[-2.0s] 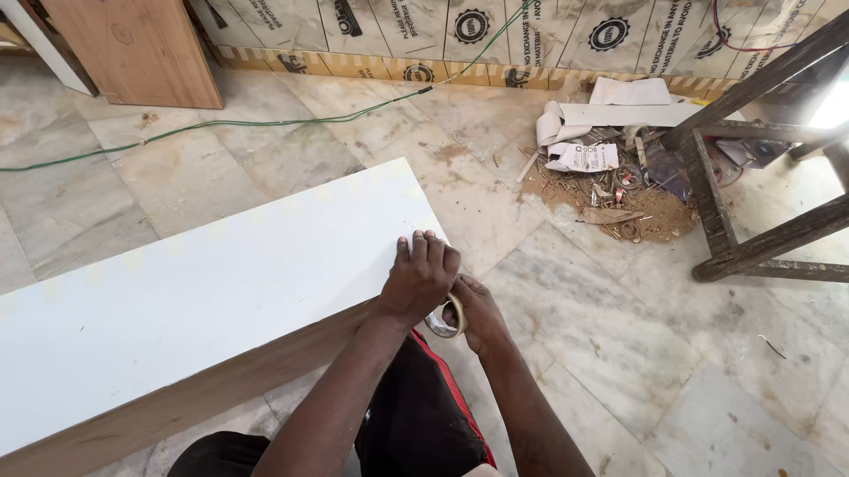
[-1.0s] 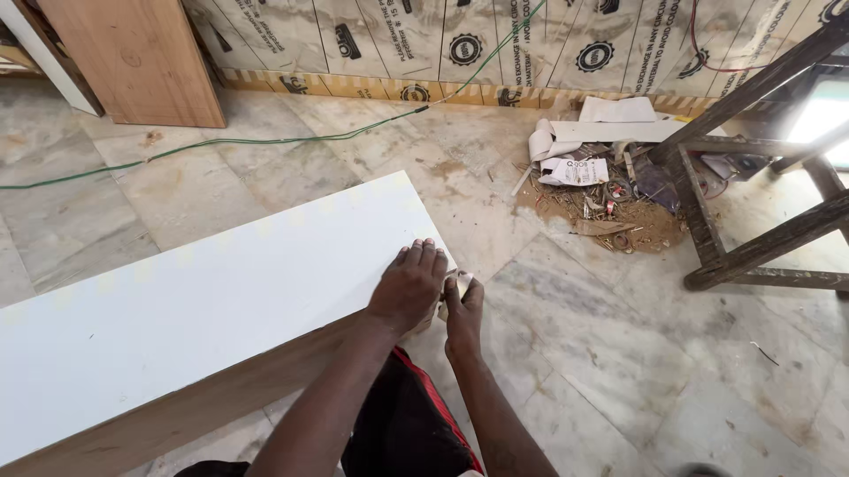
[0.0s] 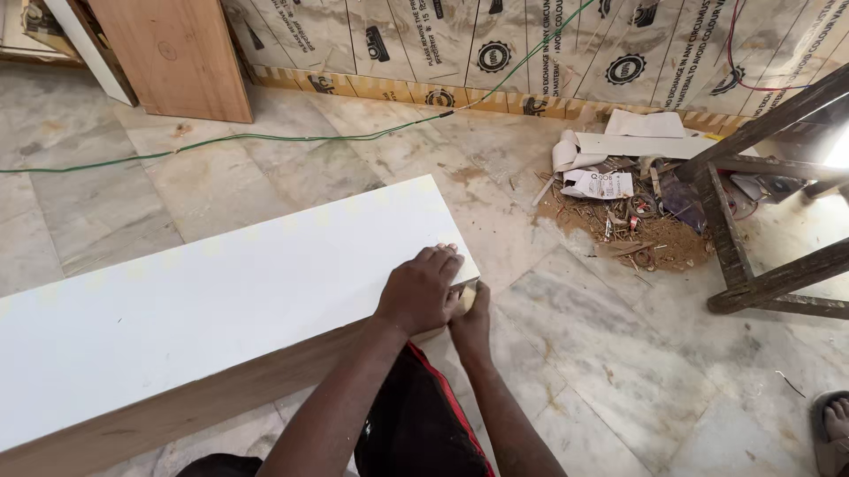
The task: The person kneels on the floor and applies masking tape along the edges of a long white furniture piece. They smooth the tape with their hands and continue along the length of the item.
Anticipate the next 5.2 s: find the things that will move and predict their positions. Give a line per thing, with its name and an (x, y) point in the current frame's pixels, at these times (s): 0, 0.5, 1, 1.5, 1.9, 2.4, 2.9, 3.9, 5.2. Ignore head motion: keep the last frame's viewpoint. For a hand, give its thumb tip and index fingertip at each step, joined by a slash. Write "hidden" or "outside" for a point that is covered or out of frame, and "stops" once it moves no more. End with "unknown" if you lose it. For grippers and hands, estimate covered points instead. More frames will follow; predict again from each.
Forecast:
roll of masking tape: (463, 301) (469, 323) (436, 346) (448, 340) (450, 343) (450, 338) (454, 342) (444, 341) (441, 340)
left hand: (454, 294)/(456, 258) (471, 275)/(440, 224) (437, 231)/(423, 202) (422, 267)/(424, 255) (446, 308)/(438, 309) (435, 269)/(426, 271) (437, 271)/(430, 270) (440, 268)/(425, 248) (444, 289)/(441, 270)
right hand: (452, 299)/(472, 280) (454, 328)/(467, 301) (436, 338)/(430, 323) (450, 329)/(448, 310) (448, 331)/(452, 295) (453, 318)/(450, 300) (457, 318)/(445, 310) (447, 310)/(442, 323) (448, 302)/(437, 298)

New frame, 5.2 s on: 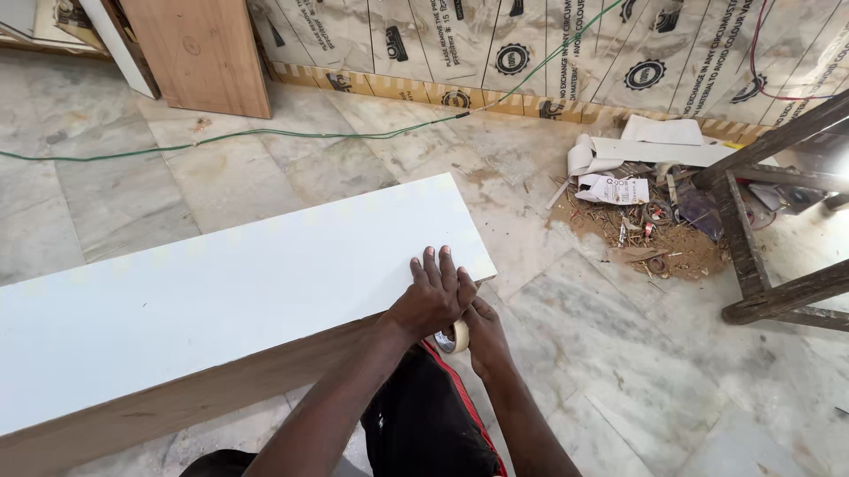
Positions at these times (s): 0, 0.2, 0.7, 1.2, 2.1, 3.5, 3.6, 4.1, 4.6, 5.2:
roll of masking tape: (452, 337) (452, 333) (441, 336) (452, 337) (429, 339) (424, 345) (425, 345) (425, 349) (413, 354) (402, 365)
left hand: (458, 285)/(454, 267) (455, 287)/(452, 269) (451, 285)/(450, 264) (446, 288)/(449, 264) (425, 304)/(419, 303) (433, 294)/(420, 262) (433, 303)/(422, 267) (420, 303)/(422, 272) (419, 306)/(421, 275) (413, 310)/(421, 272)
right hand: (460, 299)/(449, 295) (458, 293)/(448, 293) (450, 301)/(446, 306) (470, 314)/(461, 311) (432, 336)/(449, 298) (428, 314)/(418, 324) (428, 314)/(418, 324) (429, 315)/(417, 318) (423, 313)/(408, 320) (419, 336)/(408, 330)

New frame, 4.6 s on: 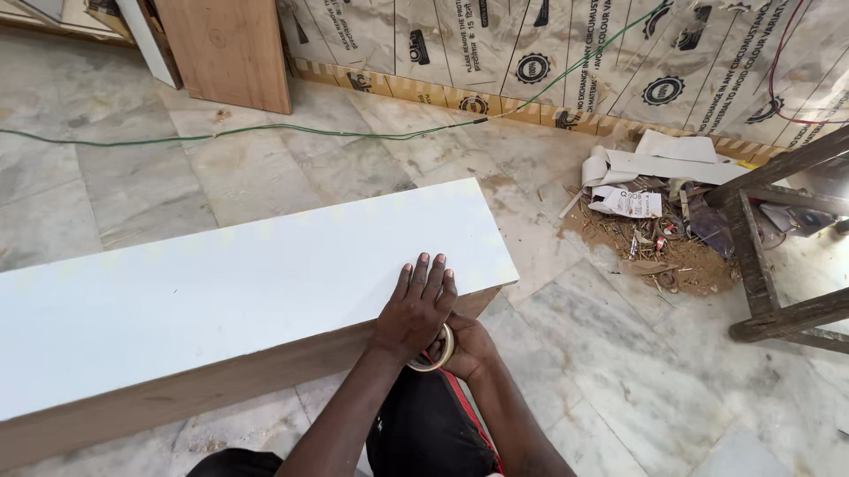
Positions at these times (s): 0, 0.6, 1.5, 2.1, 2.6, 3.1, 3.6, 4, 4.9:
roll of masking tape: (431, 348) (420, 359) (423, 353) (423, 353) (417, 354) (415, 351) (415, 352) (415, 348) (399, 375)
left hand: (443, 301)/(446, 271) (436, 304)/(447, 267) (422, 293)/(414, 297) (421, 285)/(410, 279) (412, 265)/(395, 244) (420, 311)/(410, 274) (410, 306)/(413, 278) (410, 306)/(414, 278) (414, 308)/(409, 271)
right hand: (442, 310)/(427, 315) (438, 332)/(427, 325) (425, 335)/(445, 306) (426, 326)/(423, 315) (422, 325)/(412, 332) (417, 319)/(409, 327) (416, 317)/(406, 319) (425, 315)/(412, 311) (415, 342)/(404, 343)

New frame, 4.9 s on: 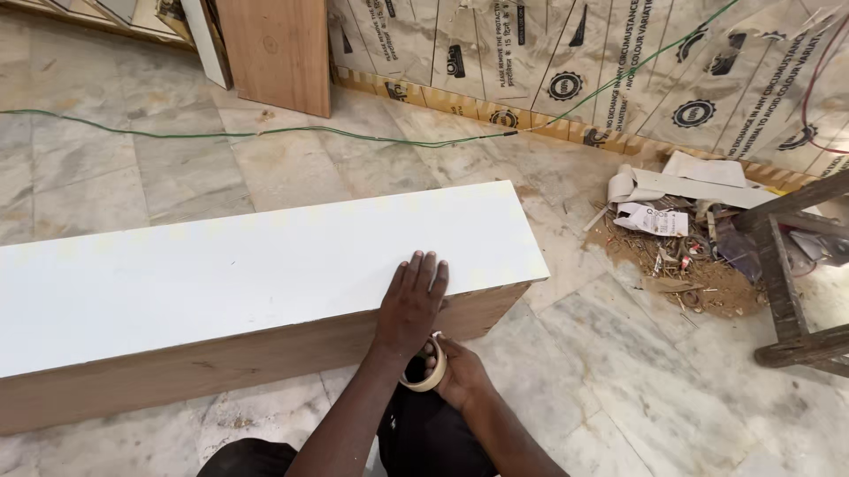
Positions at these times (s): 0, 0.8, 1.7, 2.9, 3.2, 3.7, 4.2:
roll of masking tape: (423, 366) (422, 345) (413, 349) (407, 354) stops
left hand: (444, 299)/(442, 262) (424, 326)/(413, 321) (412, 286)/(406, 284) (421, 310)/(406, 277) (415, 314)/(404, 282) (404, 303)/(407, 280) (408, 312)/(409, 263)
right hand: (440, 335)/(430, 335) (411, 348)/(428, 303) (416, 328)/(420, 316) (416, 328)/(405, 332) (414, 326)/(403, 334) (411, 325)/(403, 323) (413, 326)/(405, 324)

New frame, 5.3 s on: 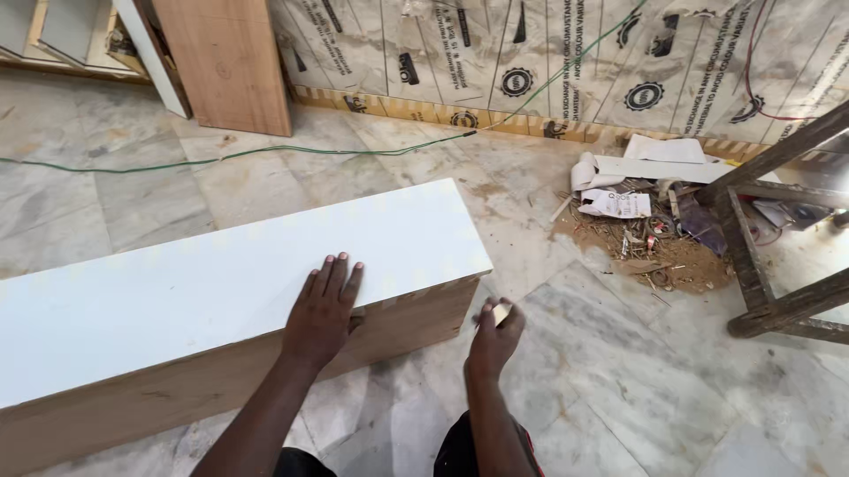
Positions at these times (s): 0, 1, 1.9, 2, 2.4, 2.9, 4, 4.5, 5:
roll of masking tape: (495, 315) (501, 284) (398, 278) (394, 269) (400, 266) (403, 275) (407, 272) (405, 271) (180, 322)
left hand: (359, 316)/(358, 263) (368, 312)/(361, 258) (379, 323)/(382, 273) (377, 316)/(383, 274) (343, 316)/(343, 274) (267, 305)/(255, 263) (257, 341)/(247, 304) (127, 372)/(128, 349) outside
right hand: (484, 306)/(496, 301) (487, 280)/(502, 276) (377, 281)/(398, 252) (371, 278)/(389, 247) (374, 277)/(385, 244) (374, 281)/(385, 252) (377, 276)/(389, 249) (375, 276)/(384, 249) (160, 358)/(148, 326)

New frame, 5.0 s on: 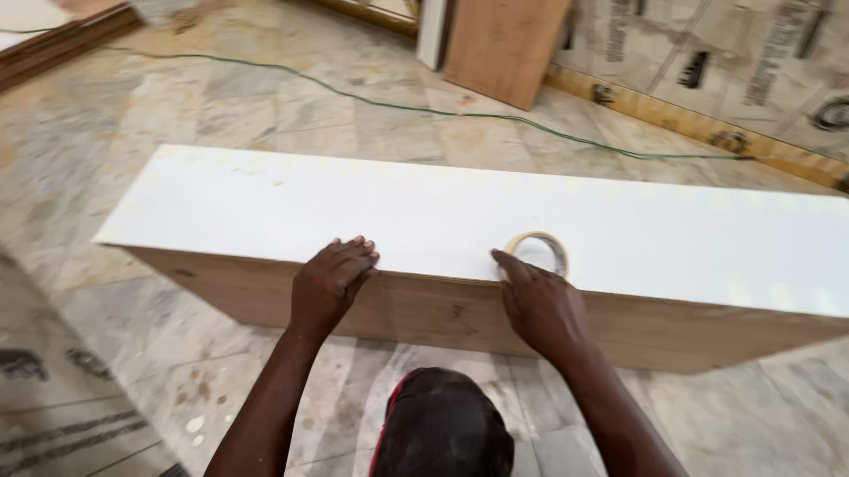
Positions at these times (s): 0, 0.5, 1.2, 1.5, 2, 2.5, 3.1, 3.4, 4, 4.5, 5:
roll of masking tape: (535, 258) (477, 256) (418, 247) (419, 248) (418, 248) (420, 248) (420, 248) (424, 247) (519, 252) (760, 326) (680, 327)
left hand: (372, 267)/(373, 255) (278, 255)/(273, 245) (289, 266)/(262, 239) (254, 261)/(213, 233) (113, 251)/(109, 245) (113, 243)/(123, 244) (130, 243)/(124, 238) (138, 255)/(124, 245) (324, 249)/(320, 249) (672, 253)/(638, 250) (665, 268)/(639, 276)
right hand: (505, 285)/(501, 253) (455, 286)/(442, 257) (394, 275)/(387, 249) (396, 279)/(390, 252) (396, 279)/(390, 251) (397, 278)/(390, 252) (397, 277)/(389, 254) (401, 277)/(394, 251) (496, 264)/(515, 223) (794, 305)/(775, 275) (699, 311)/(686, 280)

